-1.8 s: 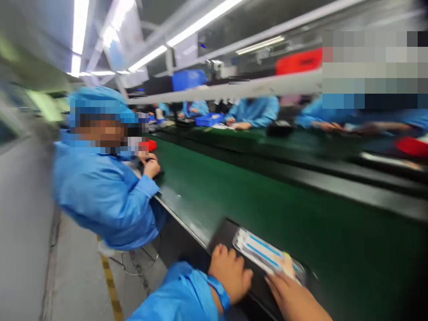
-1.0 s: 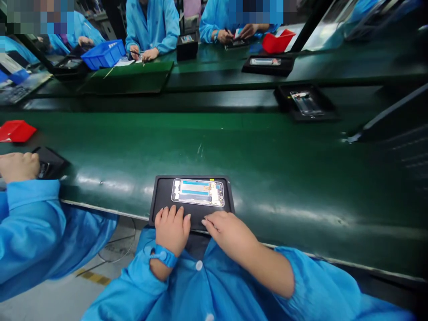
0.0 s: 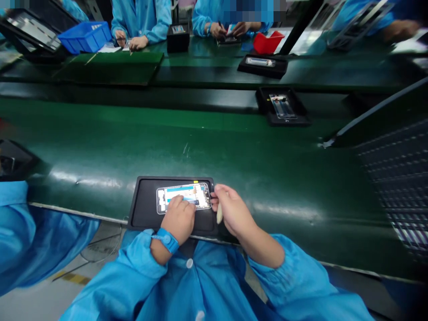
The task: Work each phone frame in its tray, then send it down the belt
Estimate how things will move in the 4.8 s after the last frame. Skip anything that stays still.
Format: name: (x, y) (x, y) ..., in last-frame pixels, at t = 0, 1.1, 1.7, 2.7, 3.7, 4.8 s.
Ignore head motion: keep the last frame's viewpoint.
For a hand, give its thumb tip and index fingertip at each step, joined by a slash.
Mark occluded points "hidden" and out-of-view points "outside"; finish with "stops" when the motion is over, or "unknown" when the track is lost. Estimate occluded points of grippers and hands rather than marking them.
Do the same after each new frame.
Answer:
cream pen-shaped tool: (219, 212) (211, 206) (205, 204) (206, 198) (200, 191) (203, 186)
left hand: (194, 209)/(195, 210) (194, 209)/(196, 211) (192, 211)/(197, 212) (192, 198)/(192, 199) (192, 197)/(193, 194) (191, 190)/(193, 193)
right hand: (216, 186)/(212, 189) (222, 202)/(222, 195) (206, 202)/(201, 204) (216, 187)/(214, 184) (207, 183)/(204, 178) (216, 172)/(213, 172)

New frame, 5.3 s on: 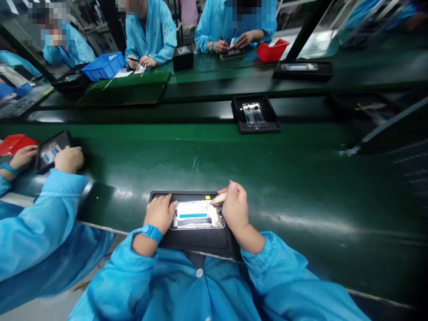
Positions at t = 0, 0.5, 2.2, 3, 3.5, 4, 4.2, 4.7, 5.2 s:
black tray with phone frame: (193, 223) (186, 224) (134, 172) (48, 182) stops
black tray with phone frame: (255, 114) (255, 114) (255, 114) (232, 106) (232, 110) (216, 226) (201, 237) (172, 249) (163, 243)
cream pen-shaped tool: (218, 198) (216, 199) (218, 189) hidden hidden hidden hidden hidden hidden
left hand: (175, 204)/(172, 198) (200, 207)/(199, 212) (134, 184)/(139, 187) unknown
right hand: (233, 182)/(227, 183) (229, 184)/(223, 183) (225, 172)/(223, 177) (246, 128)/(249, 128) (238, 142)/(241, 145) unknown

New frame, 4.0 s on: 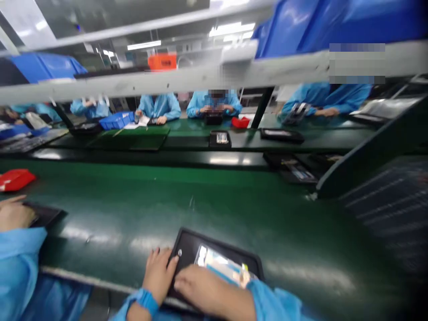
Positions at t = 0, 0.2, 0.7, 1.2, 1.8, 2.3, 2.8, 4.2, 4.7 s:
black tray with phone frame: (215, 270) (205, 279) (175, 295) (168, 285) (167, 284) (166, 287) (170, 283) (166, 281) (166, 283)
cream pen-shaped tool: hidden hidden hidden hidden hidden hidden (211, 274) (204, 277) (203, 270)
left hand: (172, 256)/(172, 250) (167, 262)/(167, 255) (131, 278)/(131, 272) (163, 285)/(163, 271) (185, 282)/(188, 285) (193, 281)/(195, 282) (193, 281)/(195, 283) (193, 285)/(197, 284) (192, 279)/(195, 282)

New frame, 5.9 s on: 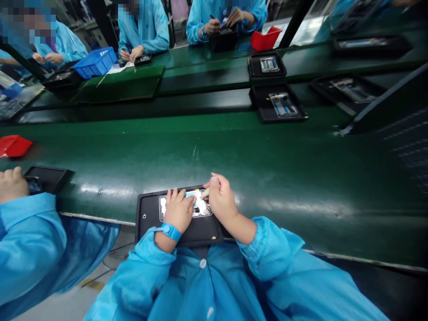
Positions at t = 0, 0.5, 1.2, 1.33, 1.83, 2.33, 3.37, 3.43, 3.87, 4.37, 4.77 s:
black tray with phone frame: (178, 217) (179, 217) (180, 217) (181, 218) (189, 217) (184, 210) (116, 149) stops
black tray with phone frame: (279, 103) (279, 103) (279, 103) (279, 103) (279, 103) (279, 103) hidden hidden hidden (176, 177) (166, 216)
cream pen-shaped tool: (205, 193) (200, 193) (200, 192) (202, 190) (204, 190) (224, 178) hidden hidden hidden hidden hidden
left hand: (192, 200)/(194, 197) (192, 202)/(194, 199) (190, 199)/(193, 197) (192, 199)/(194, 198) (162, 190)/(161, 185) (146, 195)/(147, 194) (161, 186)/(156, 183) (161, 186)/(156, 184) (162, 187)/(156, 185) (164, 187)/(164, 185) (176, 206)/(170, 194)
right hand: (212, 178)/(209, 175) (205, 184)/(202, 179) (208, 174)/(203, 177) (211, 175)/(207, 177) (213, 173)/(210, 176) (228, 163)/(227, 167) unknown

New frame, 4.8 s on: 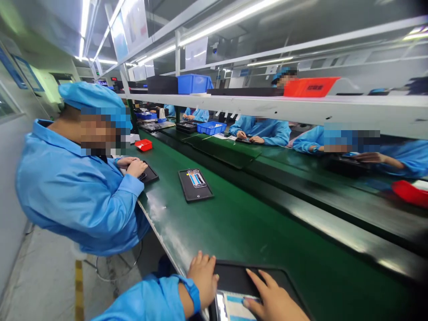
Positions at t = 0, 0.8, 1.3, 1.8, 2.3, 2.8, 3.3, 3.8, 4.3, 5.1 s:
black tray with phone frame: (251, 294) (233, 315) (245, 308) (240, 314) (263, 312) (261, 306) (257, 301) stops
cream pen-shaped tool: hidden hidden hidden hidden outside outside outside outside outside (259, 311)
left hand: (216, 277)/(215, 257) (205, 263)/(209, 257) (225, 295)/(227, 285) outside/(242, 312) (238, 312)/(237, 316) (239, 313)/(240, 315) (239, 312)/(240, 320) stops
right hand: (254, 299)/(251, 271) (255, 285)/(254, 284) outside/(251, 320) outside/(245, 320) (257, 311)/outside outside/(296, 317) outside/(291, 318) outside/(294, 320) outside/(286, 314) (261, 310)/(251, 306)

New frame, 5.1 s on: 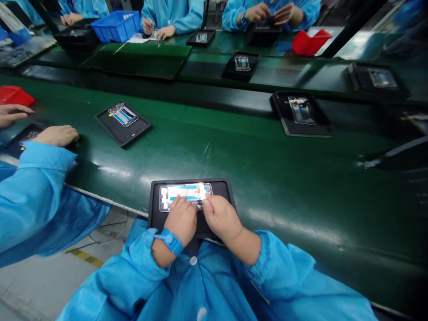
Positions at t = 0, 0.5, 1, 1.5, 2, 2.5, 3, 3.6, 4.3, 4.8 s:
black tray with phone frame: (191, 208) (189, 207) (189, 206) (188, 207) (189, 207) (191, 207) (192, 210) (188, 208) (192, 209) (130, 143)
cream pen-shaped tool: (204, 202) (218, 196) (212, 197) (211, 198) (207, 189) (203, 188) (204, 186) (205, 185) (243, 180) (243, 176)
left hand: (194, 209)/(198, 210) (195, 208)/(196, 210) (194, 195)/(197, 189) (191, 192)/(193, 195) (192, 193)/(195, 190) (193, 194)/(195, 191) (190, 196)/(195, 191) (193, 191)/(194, 191) (157, 239)/(156, 222) (133, 160)/(130, 167)
right hand: (204, 200)/(200, 201) (237, 180)/(230, 178) (224, 184)/(220, 180) (223, 184)/(220, 181) (219, 175)/(216, 171) (211, 180)/(209, 173) (193, 183)/(188, 183) (220, 170)/(215, 171) (259, 163)/(253, 166) (256, 162)/(252, 165)

